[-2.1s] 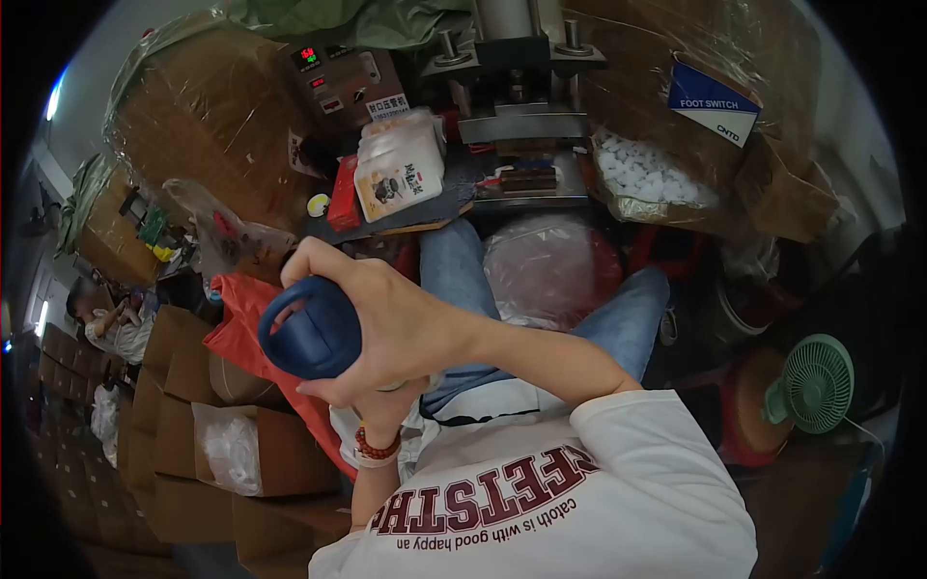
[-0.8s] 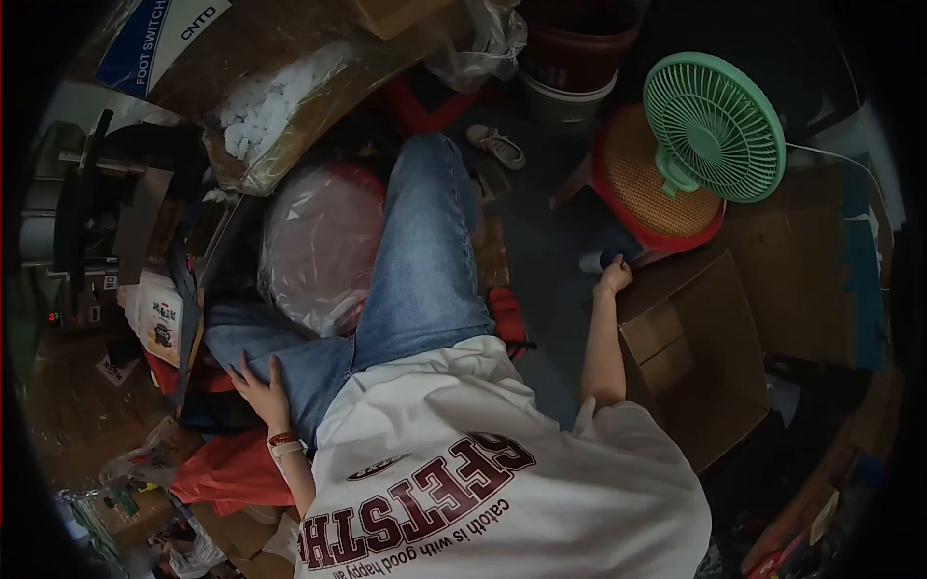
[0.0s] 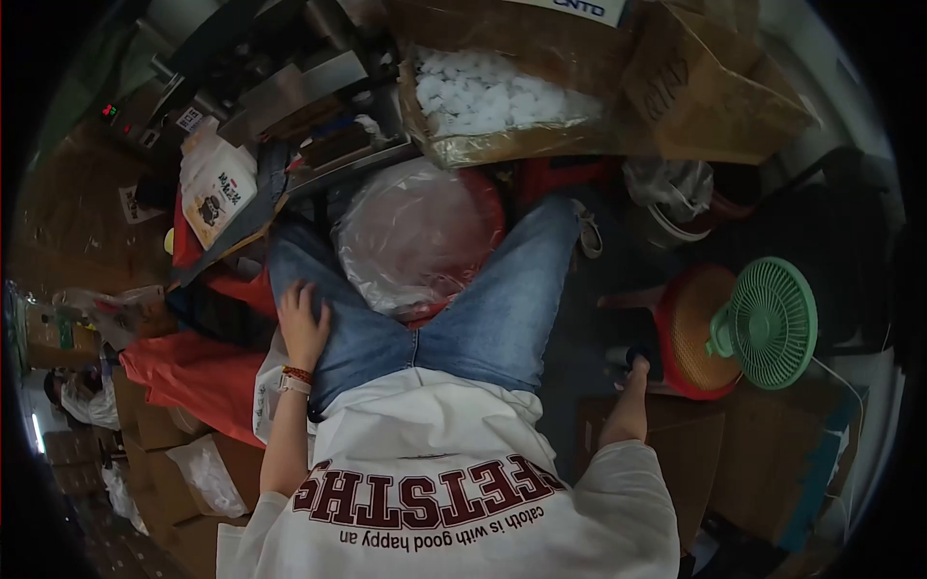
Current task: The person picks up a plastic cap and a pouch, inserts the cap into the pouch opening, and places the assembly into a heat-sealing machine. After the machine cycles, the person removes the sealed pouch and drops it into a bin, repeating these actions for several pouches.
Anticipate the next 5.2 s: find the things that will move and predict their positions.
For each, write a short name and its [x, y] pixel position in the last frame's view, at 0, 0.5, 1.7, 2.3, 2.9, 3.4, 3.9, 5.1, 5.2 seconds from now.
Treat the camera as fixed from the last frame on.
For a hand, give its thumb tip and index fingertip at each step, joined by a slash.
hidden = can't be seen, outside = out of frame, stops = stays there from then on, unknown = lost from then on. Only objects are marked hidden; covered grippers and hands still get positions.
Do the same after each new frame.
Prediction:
bottle with blue lid: [629, 358] [612, 349] hidden hidden hidden hidden hidden hidden hidden
printed pouch: [219, 198] [219, 198] [219, 198] [219, 198] [219, 198] [219, 198] [217, 196] [275, 230] [290, 244]
white plastic spout cap: hidden hidden hidden hidden [422, 86] [433, 108] [409, 192] [263, 204] [269, 196]
left hand: [320, 301]/[305, 281] [370, 213]/[362, 203] [65, 275]/[85, 254] [107, 185]/[134, 187] unknown
right hand: [636, 349]/[617, 354] [556, 300]/[548, 298] [464, 92]/[471, 79] [453, 87]/[463, 77] [412, 101]/[417, 77] [422, 121]/[429, 99] [412, 206]/[404, 190] [274, 216]/[260, 193] [275, 215]/[263, 185]

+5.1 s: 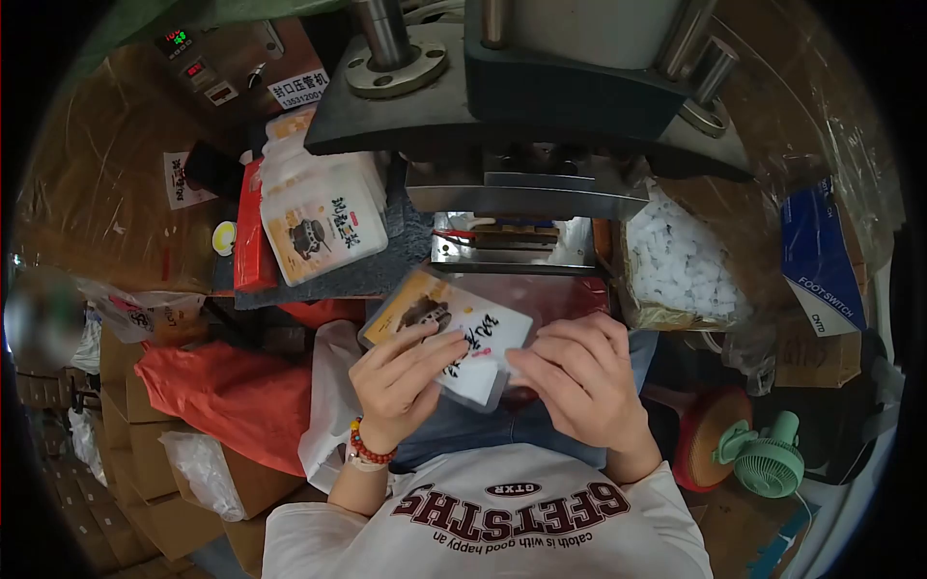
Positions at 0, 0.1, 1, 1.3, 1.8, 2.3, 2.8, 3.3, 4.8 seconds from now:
printed pouch: [442, 333] [461, 357] [516, 299] [516, 288] [516, 288] hidden hidden hidden hidden
printed pouch: [324, 234] [324, 234] [324, 234] [324, 234] [363, 284] [447, 333] [519, 290] [517, 286] hidden
printed pouch: hidden hidden hidden hidden [338, 245] [338, 245] [338, 245] [360, 290] [513, 290]
printed pouch: hidden hidden hidden hidden hidden hidden hidden [323, 229] [369, 287]
white plastic spout cap: [510, 365] [530, 366] hidden hidden hidden hidden hidden hidden hidden
white plastic spout cap: hidden hidden hidden hidden [611, 319] [491, 312] hidden hidden hidden
left hand: [430, 368]/[457, 344] [441, 366]/[471, 341] [506, 264]/[515, 273] [437, 249]/[400, 219] [375, 312]/[385, 282] [456, 350]/[478, 321] [510, 246]/[516, 253] [365, 321]/[369, 282] [377, 322]/[387, 290]
right hand: [520, 382]/[517, 358] [530, 388]/[532, 356] [639, 254]/[646, 228] [643, 255]/[645, 236] [611, 336]/[616, 300] [524, 348]/[500, 312] [637, 259]/[638, 252] [646, 265]/[654, 242] [594, 311]/[601, 281]

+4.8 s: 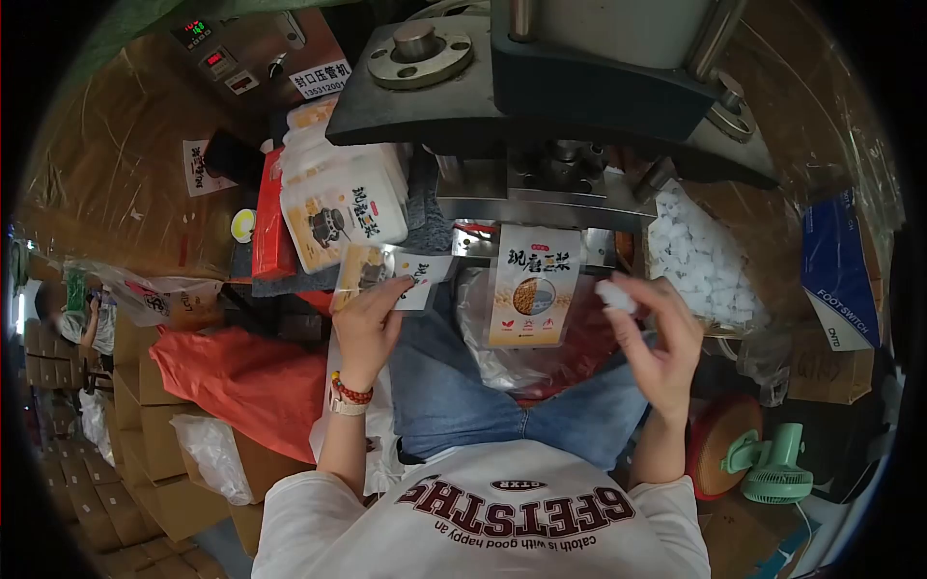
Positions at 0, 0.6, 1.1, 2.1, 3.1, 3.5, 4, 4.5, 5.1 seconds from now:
printed pouch: [388, 278] [527, 328] [533, 285] hidden hidden hidden hidden hidden hidden
printed pouch: [342, 220] [342, 220] [342, 220] [538, 323] [539, 295] hidden hidden hidden hidden
printed pouch: hidden hidden hidden [345, 220] [414, 301] [464, 320] [534, 292] stops
printed pouch: hidden hidden hidden hidden [344, 222] [344, 222] [344, 222] [350, 233] [422, 314]
white plastic spout cap: [616, 297] [541, 248] hidden hidden hidden hidden hidden hidden hidden
white plastic spout cap: hidden hidden hidden hidden [582, 332] [541, 344] [540, 219] hidden hidden
left hand: [395, 314]/[406, 282] [524, 297]/[527, 305] [468, 244]/[440, 223] [532, 293]/[534, 293] [412, 327]/[431, 299] [462, 346]/[494, 317] [532, 252]/[540, 256] [400, 278]/[386, 235] [415, 335]/[432, 302]
right hand: [613, 313]/[621, 283] [623, 279]/[647, 232] [663, 266]/[665, 244] [634, 279]/[653, 242] [574, 346]/[584, 325] [559, 359]/[553, 333] [672, 253]/[685, 233] [663, 261]/[665, 242] [664, 280]/[667, 261]

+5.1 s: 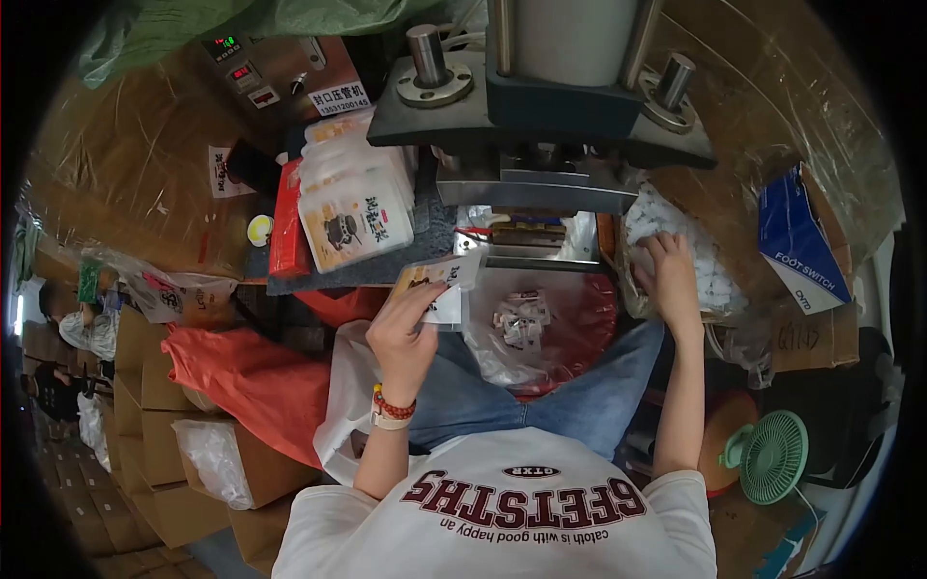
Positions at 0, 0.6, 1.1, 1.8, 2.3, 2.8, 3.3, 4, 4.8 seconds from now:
printed pouch: [432, 289] [492, 308] [530, 279] [532, 268] hidden hidden hidden hidden hidden
printed pouch: [355, 224] [355, 224] [355, 224] [434, 279] [524, 299] [526, 266] [526, 266] hidden hidden
printed pouch: hidden hidden hidden [361, 218] [361, 218] [355, 218] [461, 280] [529, 282] [535, 276]
printed pouch: hidden hidden hidden hidden hidden hidden [359, 217] [359, 217] [454, 300]
white plastic spout cap: hidden hidden hidden [553, 256] [534, 223] [532, 220] [531, 217] hidden hidden
white plastic spout cap: hidden hidden hidden hidden hidden hidden [540, 289] [539, 260] [537, 230]
left hand: [423, 318]/[438, 288] [483, 327]/[504, 307] [523, 246]/[531, 255] [430, 305]/[446, 281] [523, 268]/[528, 278] [412, 245]/[378, 204] [446, 316]/[466, 288] [520, 246]/[527, 255] [441, 326]/[458, 303]
right hand: [643, 271]/[644, 253] [552, 331]/[531, 295] [639, 256]/[640, 237] [547, 298]/[555, 284] [618, 254]/[629, 233] [644, 258]/[644, 246] [553, 303]/[555, 292] [635, 245]/[638, 225] [555, 330]/[547, 307]

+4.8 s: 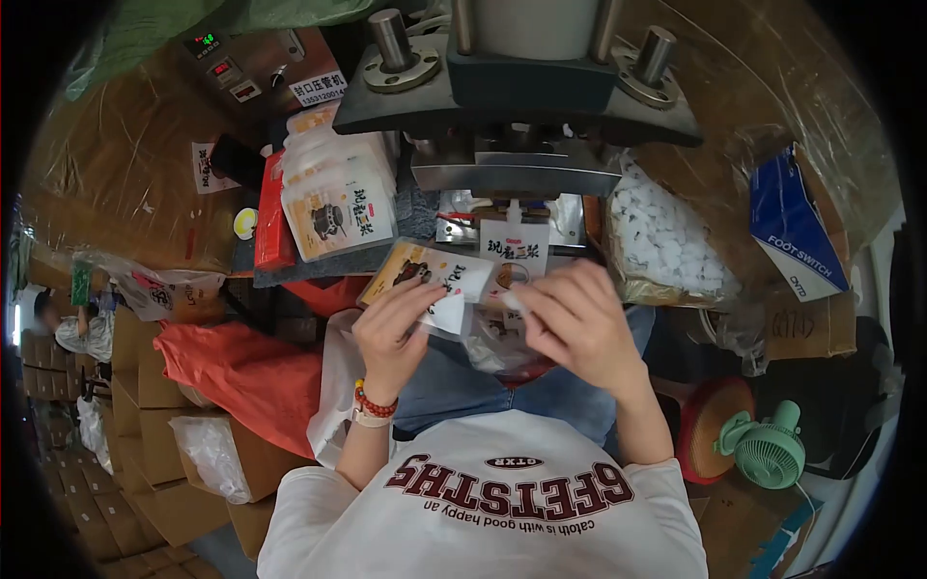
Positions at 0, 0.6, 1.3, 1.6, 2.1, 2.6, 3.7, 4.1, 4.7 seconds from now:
printed pouch: [429, 287] [507, 272] [421, 281] [421, 281] [421, 281] [421, 281] hidden hidden hidden
printed pouch: [340, 216] [340, 216] [340, 216] [340, 216] [340, 216] [361, 237] [511, 266] stops
printed pouch: hidden hidden hidden hidden hidden hidden [343, 209] [341, 212] [438, 301]
white plastic spout cap: [511, 300] [512, 208] hidden hidden hidden hidden hidden hidden hidden
white plastic spout cap: hidden hidden hidden hidden [493, 329] hidden [511, 199] [510, 212] [508, 231]
left hand: [421, 314]/[436, 290] [499, 242]/[507, 250] outside/[229, 525] outside/[160, 537] [378, 175]/[341, 148] [391, 266]/[383, 229] [505, 239]/[513, 244] [386, 235]/[369, 204] [436, 322]/[459, 295]
right hand: [535, 316]/[525, 293] [632, 225]/[638, 205] [633, 226]/[632, 210] [640, 219]/[638, 204] [515, 346]/[514, 317] [390, 519]/[353, 539] [635, 226]/[642, 212] [633, 236]/[634, 218] [507, 330]/[496, 300]

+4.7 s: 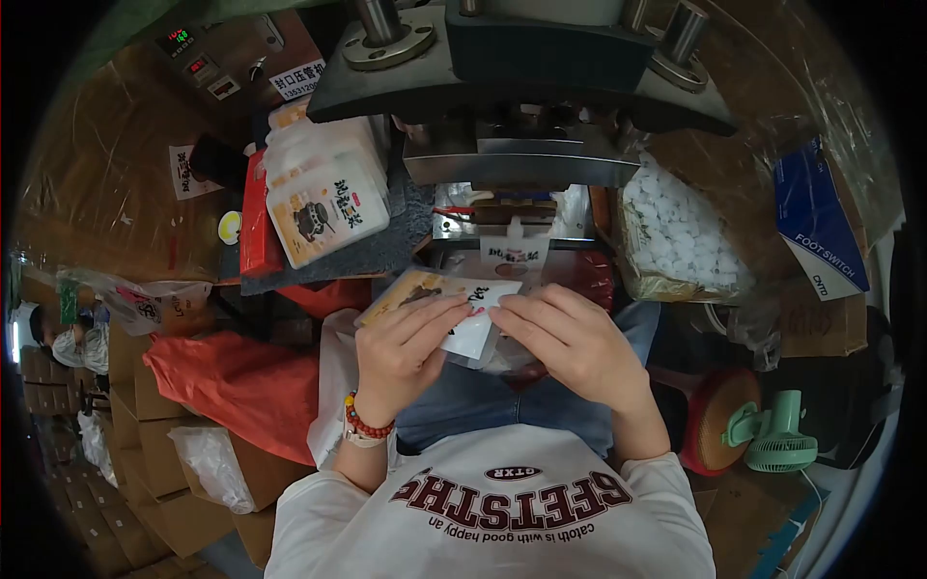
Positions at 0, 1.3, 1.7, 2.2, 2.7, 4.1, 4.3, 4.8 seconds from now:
printed pouch: [439, 311] [513, 260] hidden hidden hidden hidden hidden hidden
printed pouch: [327, 214] [408, 271] [471, 287] [514, 296] [515, 265] hidden hidden hidden
printed pouch: hidden [334, 220] [334, 220] [334, 220] [332, 222] [515, 261] [515, 261] hidden
printed pouch: hidden hidden hidden hidden hidden [327, 210] [351, 255] [454, 297]
white plastic spout cap: [495, 311] [516, 201] hidden hidden hidden hidden hidden hidden
white plastic spout cap: hidden hidden [534, 302] [514, 214] hidden hidden hidden hidden
white plastic spout cap: hidden hidden hidden hidden hidden hidden [652, 224] [498, 300]
left hand: [437, 332]/[462, 302] [404, 300]/[417, 269] [458, 318]/[491, 289] [510, 257]/[516, 264] [392, 240]/[353, 198] [412, 226]/[362, 186] [377, 291]/[369, 250] [440, 324]/[460, 298]
right hand: [517, 339]/[504, 308] [636, 227]/[638, 208] [538, 318]/[530, 288] [630, 246]/[646, 210] [650, 228]/[656, 211] [646, 232]/[647, 218] [654, 226]/[657, 204] [504, 327]/[514, 321]

